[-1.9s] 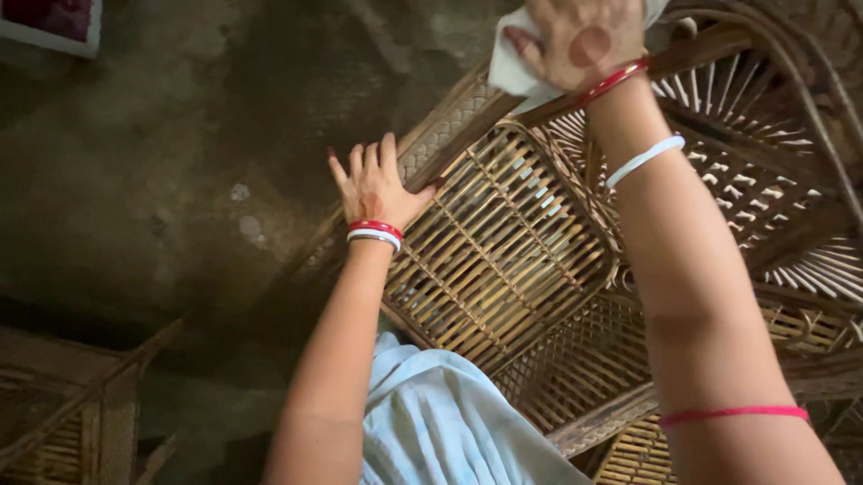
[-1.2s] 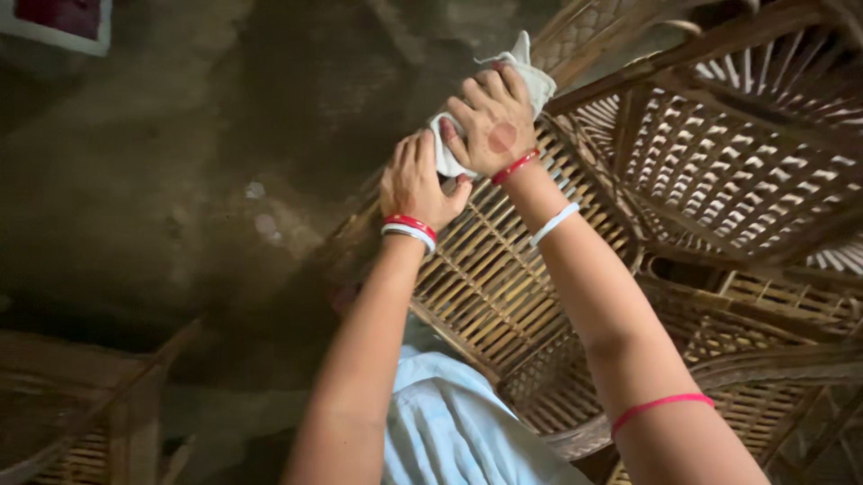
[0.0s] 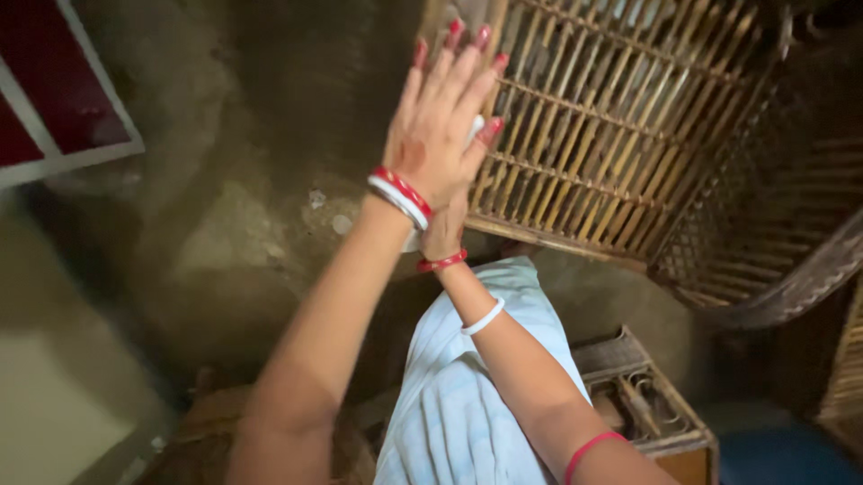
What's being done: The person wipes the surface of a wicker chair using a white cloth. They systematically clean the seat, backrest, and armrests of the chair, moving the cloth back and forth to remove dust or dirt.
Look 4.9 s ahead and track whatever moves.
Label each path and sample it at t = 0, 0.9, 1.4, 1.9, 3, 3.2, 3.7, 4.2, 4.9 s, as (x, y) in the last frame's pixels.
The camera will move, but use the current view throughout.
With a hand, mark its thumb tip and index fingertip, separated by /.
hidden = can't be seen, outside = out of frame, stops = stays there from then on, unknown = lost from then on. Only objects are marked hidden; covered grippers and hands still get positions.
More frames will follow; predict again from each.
white cloth: (476, 129) (423, 197) (434, 166) (439, 165) (460, 85) (456, 87) (457, 96) (463, 95) (461, 104)
left hand: (495, 121)/(491, 58) (461, 96)/(471, 21) (465, 98)/(478, 22) (461, 97)/(476, 16) (472, 86)/(480, 12) (485, 86)/(482, 8) (484, 92)/(480, 9) (487, 89)/(486, 8) (480, 90)/(481, 13)
right hand: (439, 188)/(435, 160) (437, 212)/(439, 173) (442, 170)/(437, 148) (442, 192)/(440, 162) (456, 140)/(467, 107) (444, 132)/(443, 105) (449, 127)/(448, 101) (460, 127)/(458, 100) (468, 123)/(456, 106)

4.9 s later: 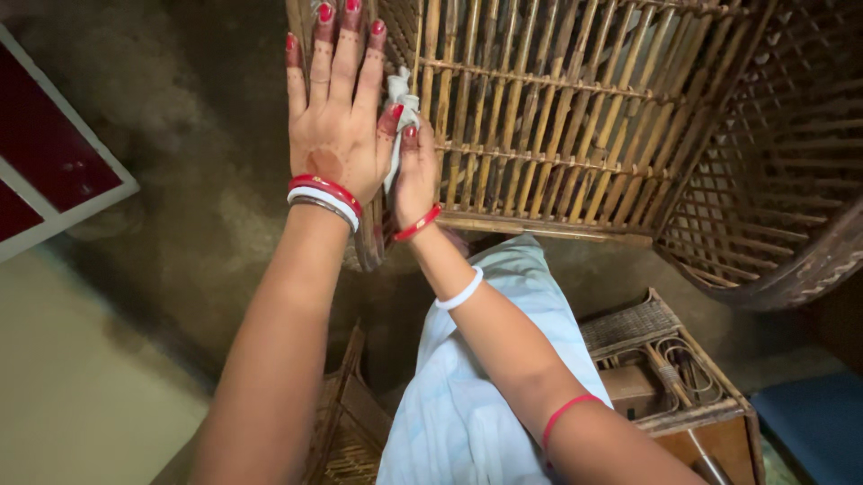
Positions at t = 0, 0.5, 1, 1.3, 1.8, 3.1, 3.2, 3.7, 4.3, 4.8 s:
white cloth: (402, 110) (405, 110) (413, 128) (408, 137) (408, 142) (406, 157) (415, 157) (436, 127) (421, 54) (426, 57)
left hand: (397, 105)/(374, 22) (398, 104)/(376, 22) (397, 109)/(377, 27) (397, 109)/(374, 31) (396, 109)/(376, 30) (397, 99)/(381, 23) (395, 99)/(382, 23) (408, 98)/(376, 15) (412, 20)/outside (419, 14)/outside
right hand: (412, 131)/(399, 113) (403, 146)/(395, 123) (405, 143)/(396, 134) (404, 179)/(396, 158) (404, 168)/(407, 148) (407, 189)/(410, 164) (413, 185)/(418, 160) (450, 118)/(436, 106) (404, 112)/(412, 75) (420, 89)/(414, 62)

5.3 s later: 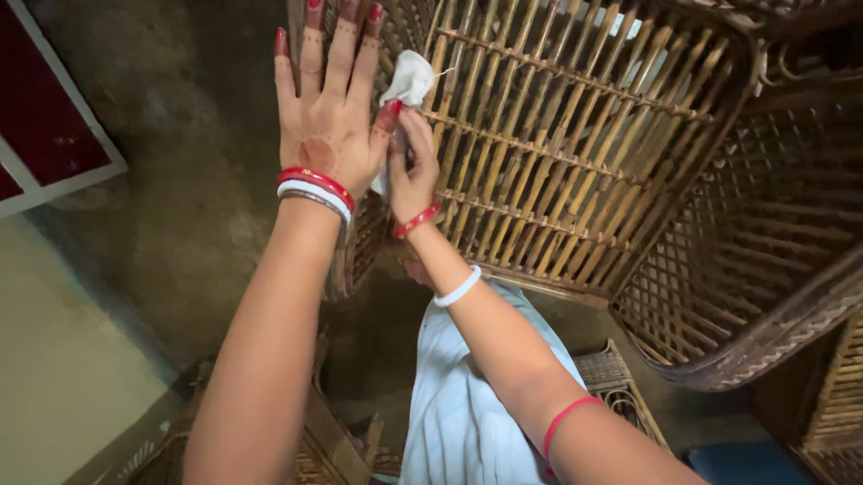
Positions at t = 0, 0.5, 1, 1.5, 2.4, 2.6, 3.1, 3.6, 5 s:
white cloth: (407, 89) (417, 119) (403, 80) (416, 108) (418, 97) (417, 103) (407, 101) (426, 108) outside
right hand: (395, 141)/(401, 114) (404, 150)/(410, 117) (381, 167)/(390, 122) (400, 151)/(409, 118) (413, 125)/(422, 86) (409, 121)/(431, 82) (404, 125)/(414, 69) (436, 118)/(438, 78) (410, 64)/(429, 2)

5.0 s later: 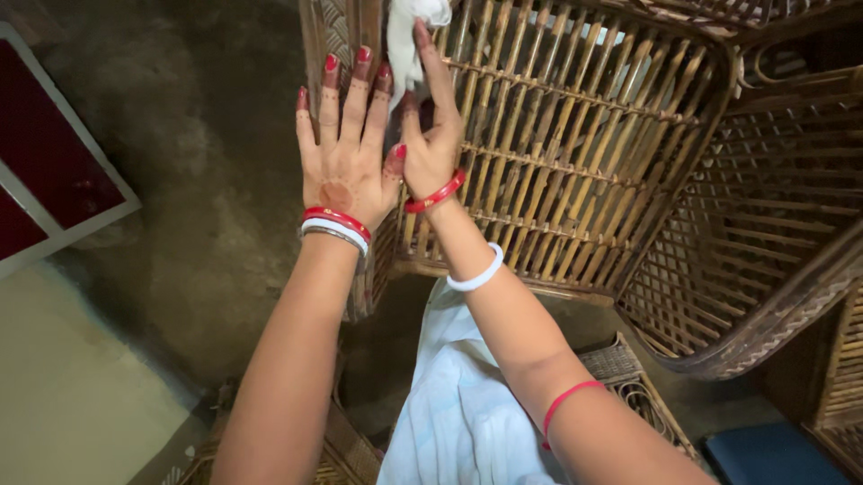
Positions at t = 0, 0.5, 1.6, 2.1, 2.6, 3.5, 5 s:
white cloth: (406, 40) (420, 84) (426, 38) (400, 14) (432, 25) (406, 31) (426, 85)
left hand: (404, 141)/(381, 71) (400, 146)/(376, 71) (399, 150)/(378, 78) (402, 155)/(381, 98) (404, 150)/(384, 79) stops
right hand: (411, 102)/(426, 49) (424, 109)/(430, 75) (433, 49)/(446, 6) outside (437, 40)/outside (413, 47)/outside (423, 122)/(430, 90)

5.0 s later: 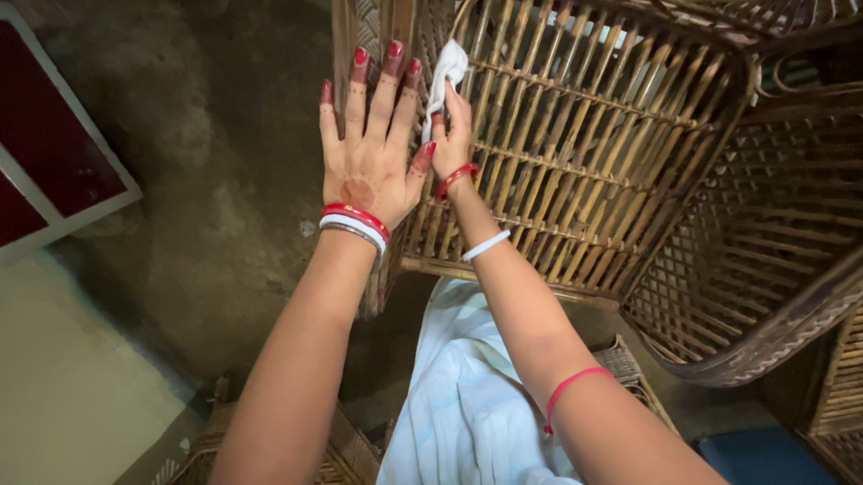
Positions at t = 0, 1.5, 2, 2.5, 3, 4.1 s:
white cloth: (444, 78) hidden hidden outside outside (664, 232)
left hand: (430, 145)/(410, 69) outside outside outside outside (663, 256)/(653, 216)

